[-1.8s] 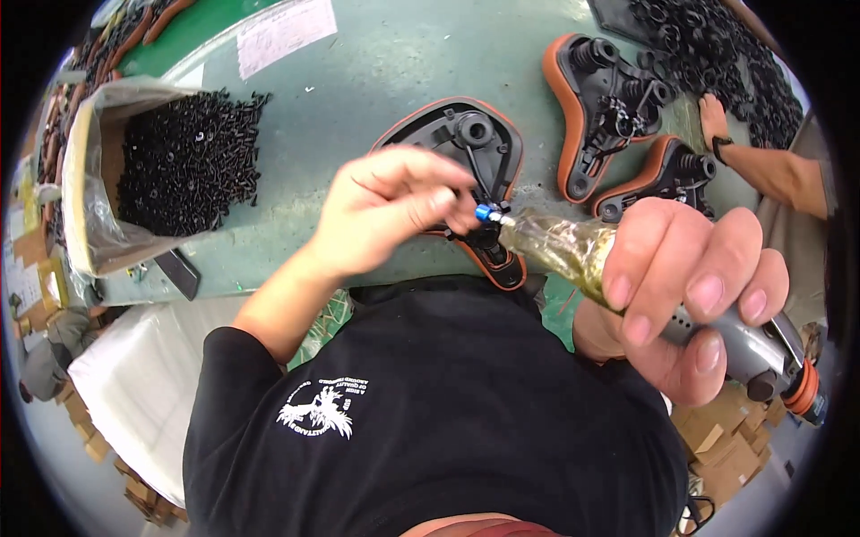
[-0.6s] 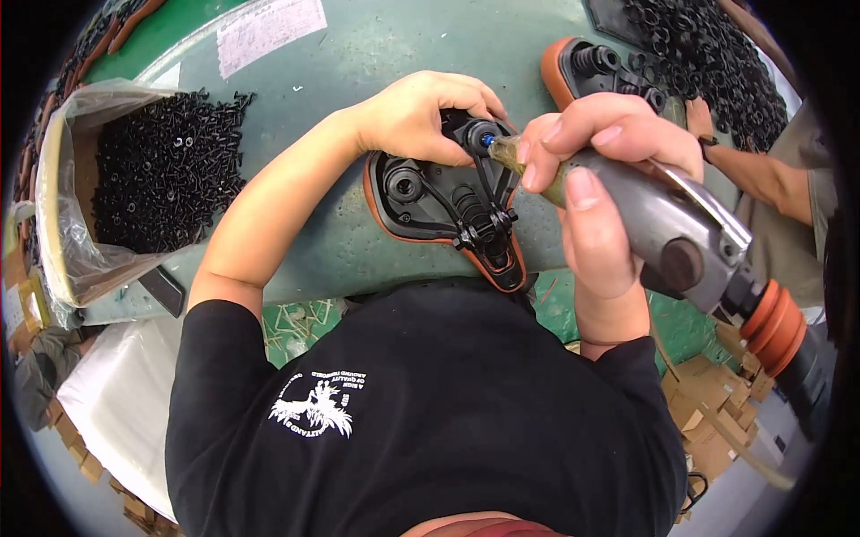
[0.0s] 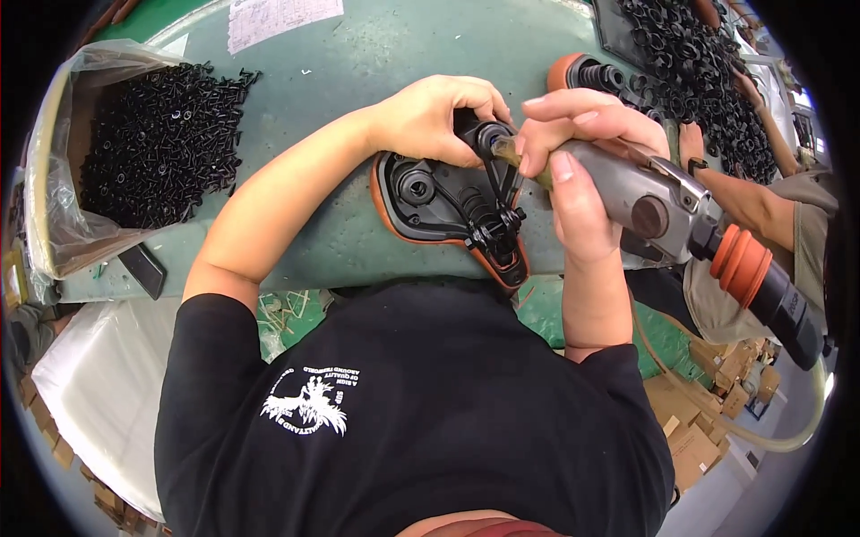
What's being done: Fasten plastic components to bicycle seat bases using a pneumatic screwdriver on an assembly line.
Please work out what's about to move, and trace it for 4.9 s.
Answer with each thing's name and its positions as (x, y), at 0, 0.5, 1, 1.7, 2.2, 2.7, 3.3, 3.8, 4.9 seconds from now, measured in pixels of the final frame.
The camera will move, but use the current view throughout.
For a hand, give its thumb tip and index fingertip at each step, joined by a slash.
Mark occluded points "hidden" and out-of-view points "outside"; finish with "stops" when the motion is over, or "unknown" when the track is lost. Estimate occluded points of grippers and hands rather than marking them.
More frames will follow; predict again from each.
pneumatic screwdriver: (645, 201) (693, 261) (683, 244) (664, 236) (626, 193) (535, 234) (687, 349) (693, 332) (539, 111)
brown and black bicycle seat: (460, 191) (473, 191) (499, 201) (470, 211) hidden hidden hidden hidden hidden
brown and black bicycle seat: (591, 78) (591, 78) (591, 78) (591, 78) (591, 78) (488, 158) (480, 141) (480, 141) (466, 173)
right hand: (552, 158)/(586, 109) (668, 251)/(722, 212) (618, 204)/(666, 177) (580, 183)/(620, 135) (594, 186)/(601, 175) (500, 271)/(500, 243) (668, 359)/(722, 328) (650, 344)/(706, 320) (443, 102)/(457, 66)

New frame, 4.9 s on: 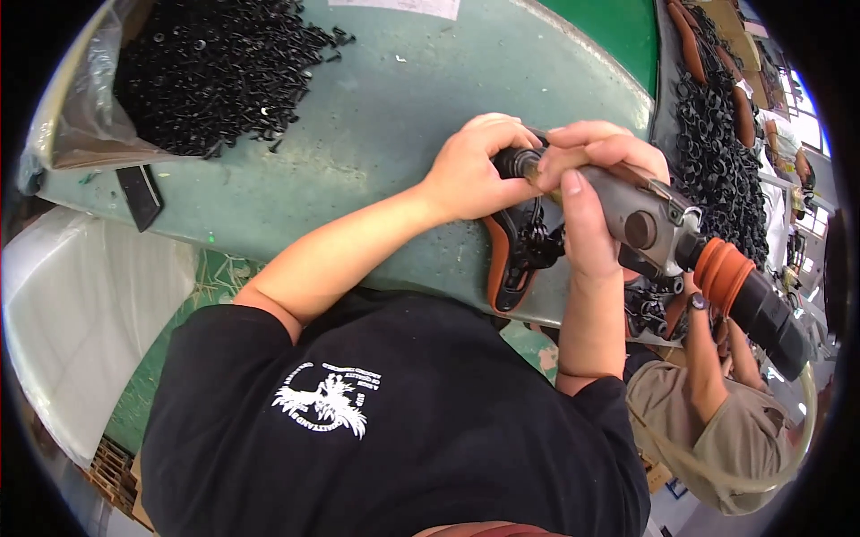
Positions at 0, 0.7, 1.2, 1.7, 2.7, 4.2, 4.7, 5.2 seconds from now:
pneumatic screwdriver: (642, 222) (691, 382) (686, 410) (704, 350) (674, 265) (625, 329) (672, 425) (682, 404)
brown and black bicycle seat: (521, 222) (542, 222) (542, 222) (522, 229) (529, 241) hidden hidden hidden
left hand: (539, 186)/(528, 148) (411, 60)/(410, 56) (554, 298)/(574, 293) (543, 204)/(582, 182) (543, 206)/(560, 186) (352, 65)/(349, 55) (492, 285)/(519, 277) (496, 216)/(490, 126)
right hand: (570, 174)/(599, 154) (677, 386)/(720, 368) (665, 421)/(699, 408) (683, 314)/(718, 301) (625, 214)/(654, 204) (578, 340)/(585, 317) (645, 426)/(681, 414) (660, 393)/(709, 393)

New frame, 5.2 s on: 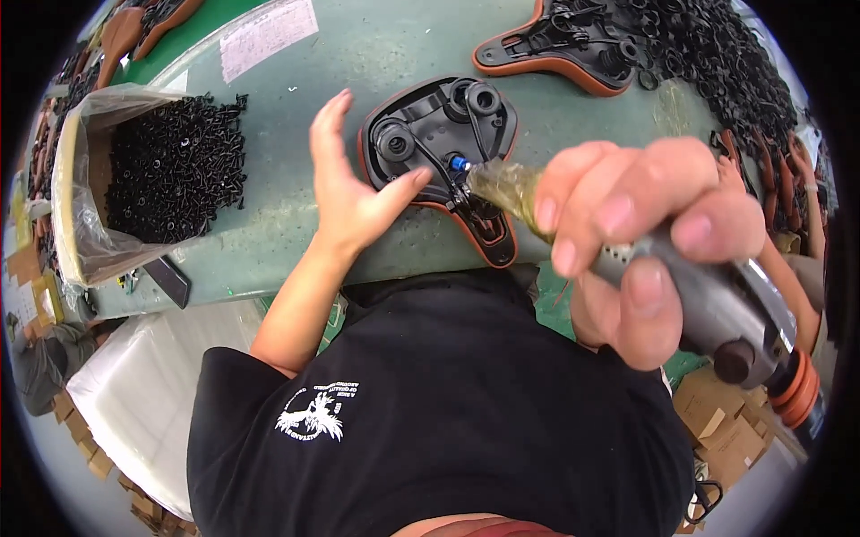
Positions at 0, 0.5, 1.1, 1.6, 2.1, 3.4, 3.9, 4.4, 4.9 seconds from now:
pneumatic screwdriver: (672, 282) (501, 143) (413, 132) (611, 244) (681, 322) (612, 128) (599, 117) (628, 120) (542, 103)
brown and black bicycle seat: (443, 150) (443, 163) (453, 177) (449, 160) (449, 160) (456, 185) (446, 186) outside outside
brown and black bicycle seat: (564, 47) (564, 47) (564, 47) (564, 47) (564, 47) (564, 47) (564, 47) (564, 47) (490, 59)
left hand: (415, 167)/(350, 98) (419, 153)/(402, 126) (434, 148)/(401, 116) (239, 114)/(234, 110) (448, 220)/(462, 203) (468, 149)/(466, 116) (462, 152)/(458, 117) (234, 26)/(223, 27) (245, 143)/(243, 139)
right hand: (632, 276)/(708, 234) (445, 139)/(429, 60) (356, 152)/(343, 126) (533, 238)/(583, 176) (671, 361)/(735, 306) (517, 107)/(534, 67) (507, 109)/(512, 59) (588, 113)/(597, 92) (510, 133)/(513, 109)

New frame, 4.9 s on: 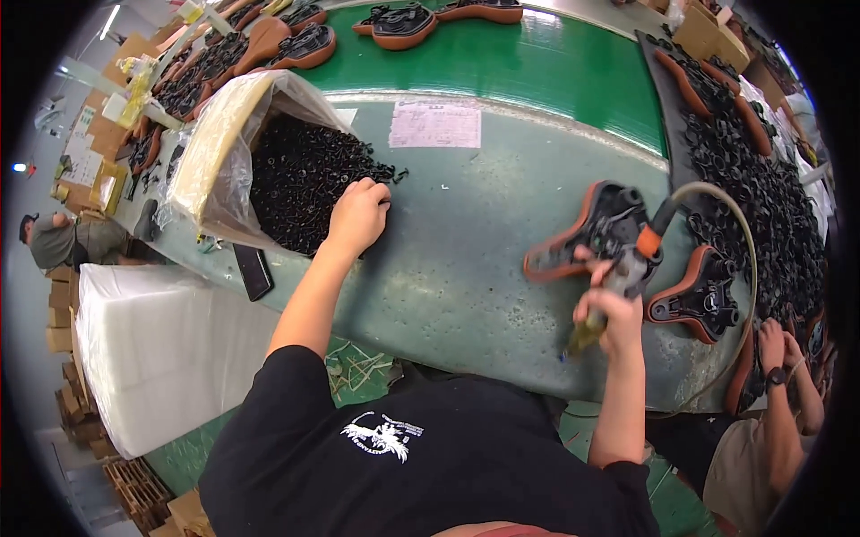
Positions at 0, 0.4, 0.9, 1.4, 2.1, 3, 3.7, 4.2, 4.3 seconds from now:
pneumatic screwdriver: (622, 279) (678, 387) (652, 400) (652, 422) (635, 369) (575, 313) (669, 410) (689, 447) (690, 441)
brown and black bicycle seat: (598, 232) (548, 304) (548, 304) (548, 304) (544, 318) (545, 328) (555, 307) stops
left hand: (383, 205)/(383, 200) (394, 205)/(386, 203) (478, 283)/(502, 286) (518, 348)/(533, 346) (531, 296)/(527, 265) (542, 297)/(520, 272) (444, 212)/(442, 214) (562, 354)/(576, 350) (564, 356)/(577, 354)
right hand: (592, 295)/(600, 278) (631, 390)/(646, 364) (641, 419)/(679, 381) (616, 453)/(659, 411) (602, 359)/(629, 325) (519, 288)/(531, 280) (652, 422)/(679, 388) (664, 461)/(701, 440) (665, 453)/(703, 429)

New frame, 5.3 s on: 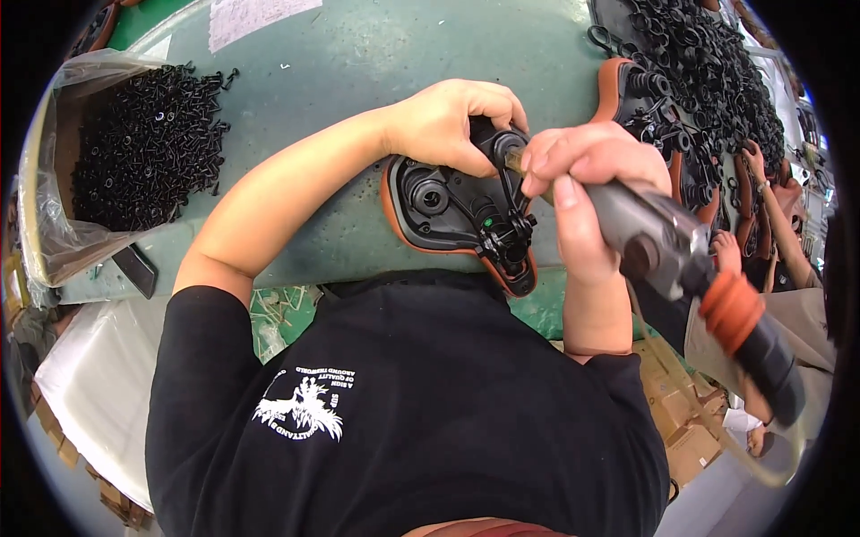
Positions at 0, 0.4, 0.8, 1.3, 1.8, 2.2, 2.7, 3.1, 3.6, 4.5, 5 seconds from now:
pneumatic screwdriver: (648, 242) (692, 286) (676, 204) (595, 147) (628, 256) (646, 400) (647, 396) (594, 342) (483, 328) (494, 329) (645, 300)
brown and black bicycle seat: (460, 204) (468, 208) outside hidden hidden hidden hidden hidden hidden hidden hidden
brown and black bicycle seat: (634, 101) (634, 101) (634, 101) (585, 116) (449, 185) (449, 185) (449, 185) (447, 205) (462, 188) (479, 194) (469, 178)
left hand: (485, 169)/(492, 140) (473, 168)/(498, 136) outside (220, 130)/(212, 128) (267, 143)/(283, 119) (423, 281)/(443, 260) (402, 210)/(375, 171) (410, 189)/(387, 151) (423, 191)/(392, 164) (423, 222)/(400, 186) (270, 115)/(270, 114)
right hand: (550, 172)/(582, 166) (624, 246)/(663, 201) (650, 177)/(664, 168) (555, 154)/(562, 139) (573, 273)/(581, 242) (633, 427)/(682, 399) (605, 390)/(669, 379) (520, 299)/(565, 264) (440, 286)/(471, 268) (425, 293)/(421, 261) (645, 321)/(691, 266)

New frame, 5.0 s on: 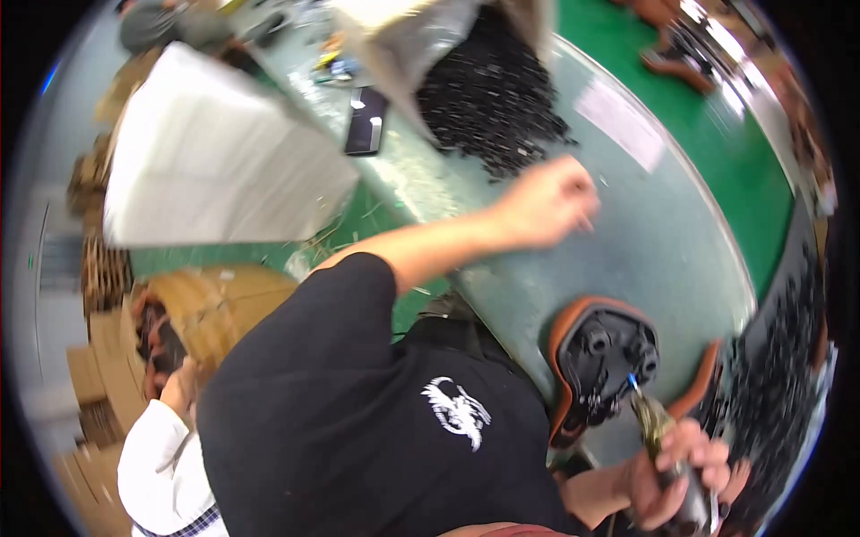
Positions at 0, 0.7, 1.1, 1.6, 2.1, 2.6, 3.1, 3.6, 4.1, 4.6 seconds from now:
pneumatic screwdriver: (676, 477) (675, 515) (685, 514) (679, 454) (694, 478) (702, 400) (702, 397) (647, 406) (662, 408) (672, 526)
brown and black bicycle seat: (601, 360) (601, 360) (580, 352) (575, 372) (578, 371) (694, 97) (694, 97) (694, 97) (694, 97) hidden
left hand: (590, 203)/(589, 201) (610, 395)/(620, 398) (616, 350)/(658, 354) (619, 362)/(640, 352) (619, 354)/(646, 347) (699, 242)/(720, 227) (623, 417)/(654, 402) (517, 188)/(528, 165) (556, 182)/(556, 181) (585, 369)/(604, 376)
right hand: (668, 488)/(708, 470) (650, 527)/(685, 521) (679, 482)/(709, 481) (665, 402)/(689, 404) (683, 436)/(710, 431) (693, 374)/(698, 381) (700, 372)/(708, 370) (613, 416)/(625, 402) (654, 387)/(671, 386) outside/(688, 531)

